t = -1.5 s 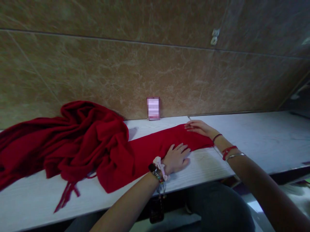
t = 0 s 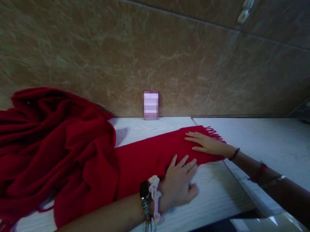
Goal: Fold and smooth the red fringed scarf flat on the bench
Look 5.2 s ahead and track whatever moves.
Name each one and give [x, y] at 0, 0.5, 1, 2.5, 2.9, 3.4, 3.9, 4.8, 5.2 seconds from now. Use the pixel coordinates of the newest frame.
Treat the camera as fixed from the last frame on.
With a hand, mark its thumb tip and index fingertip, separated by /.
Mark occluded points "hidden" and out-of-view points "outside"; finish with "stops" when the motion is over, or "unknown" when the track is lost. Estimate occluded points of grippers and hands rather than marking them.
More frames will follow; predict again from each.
red fringed scarf: [150, 158] [150, 157] [150, 157] [148, 158] [148, 157] [151, 157] [160, 154] [151, 159] [151, 160]
left hand: [198, 186]/[200, 167] [198, 186]/[201, 167] [198, 186]/[201, 167] [200, 186]/[200, 166] [201, 184]/[197, 161] [144, 148]/[146, 139] [153, 175]/[163, 160] unknown
right hand: [193, 149]/[184, 140] [187, 130]/[184, 130] [189, 128]/[187, 129] [171, 132]/[171, 132] [175, 130]/[172, 126] [178, 138]/[175, 130] [180, 139]/[177, 130] [156, 167]/[153, 151] [162, 165]/[158, 151]

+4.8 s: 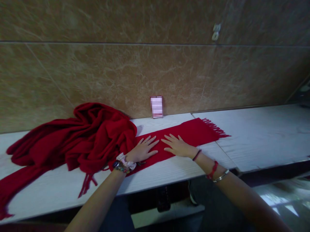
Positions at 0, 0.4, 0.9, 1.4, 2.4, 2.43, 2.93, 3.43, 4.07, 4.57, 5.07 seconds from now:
red fringed scarf: [161, 143] [160, 144] [164, 136] [161, 142] [160, 144] [160, 144] [159, 145] [162, 141] [160, 145] [154, 148] [163, 141]
right hand: [165, 147]/[162, 138] [169, 146]/[165, 138] [218, 135]/[212, 134] [216, 135]/[211, 135] [218, 140]/[214, 140] [218, 140]/[215, 140] [220, 139]/[215, 141] [201, 136]/[196, 131] [166, 153]/[164, 143] [167, 155]/[162, 147] unknown

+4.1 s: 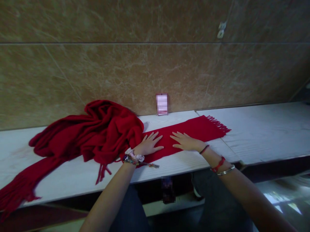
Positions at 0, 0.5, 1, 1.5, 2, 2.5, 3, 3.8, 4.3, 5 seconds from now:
left hand: [163, 147]/[162, 136] [136, 148]/[140, 141] [140, 144]/[139, 132] [121, 134]/[121, 129] [148, 141]/[153, 138] [145, 139]/[152, 135] [148, 139]/[153, 139] [151, 137]/[152, 137] [152, 140]/[153, 141] [152, 141]/[153, 141]

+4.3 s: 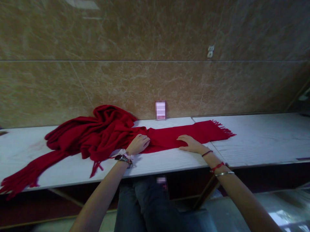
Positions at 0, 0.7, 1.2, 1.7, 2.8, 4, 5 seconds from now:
left hand: [148, 142]/[149, 142] [148, 142]/[149, 142] [149, 147]/[148, 148] [153, 152]/[152, 151] [156, 155]/[154, 152] [157, 156]/[155, 154] [157, 153]/[156, 152]
right hand: [179, 147]/[177, 140] [178, 144]/[175, 143] [181, 144]/[177, 144] [182, 146]/[179, 147] [182, 148]/[181, 150] stops

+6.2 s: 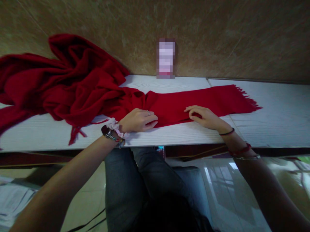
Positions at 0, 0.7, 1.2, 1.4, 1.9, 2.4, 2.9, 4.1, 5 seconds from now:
left hand: [156, 123]/[155, 121] [158, 127]/[159, 124] [153, 117]/[161, 115] [156, 117]/[161, 115] [155, 115]/[159, 115] [156, 116]/[160, 116] [156, 118]/[161, 119] [156, 117]/[160, 118] [160, 125]/[169, 121]
right hand: [190, 117]/[190, 120] [189, 121]/[190, 123] [189, 114]/[185, 115] [191, 114]/[185, 117] [188, 120]/[183, 117] [189, 115]/[185, 117] [190, 114]/[187, 117] [187, 115]/[184, 118] [188, 117]/[184, 119]

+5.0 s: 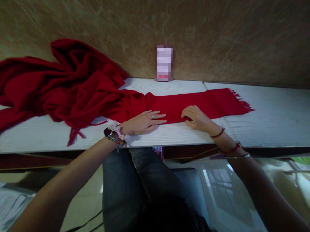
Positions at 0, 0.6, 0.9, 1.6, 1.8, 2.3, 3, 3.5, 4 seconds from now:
left hand: [158, 126]/[167, 122] [158, 125]/[165, 118] [158, 124]/[166, 116] [154, 114]/[163, 108] [154, 114]/[162, 110] [155, 115]/[161, 113] [156, 119]/[161, 117] stops
right hand: [185, 119]/[181, 120] [182, 118]/[178, 119] [183, 116]/[177, 115] [183, 114]/[178, 113] stops

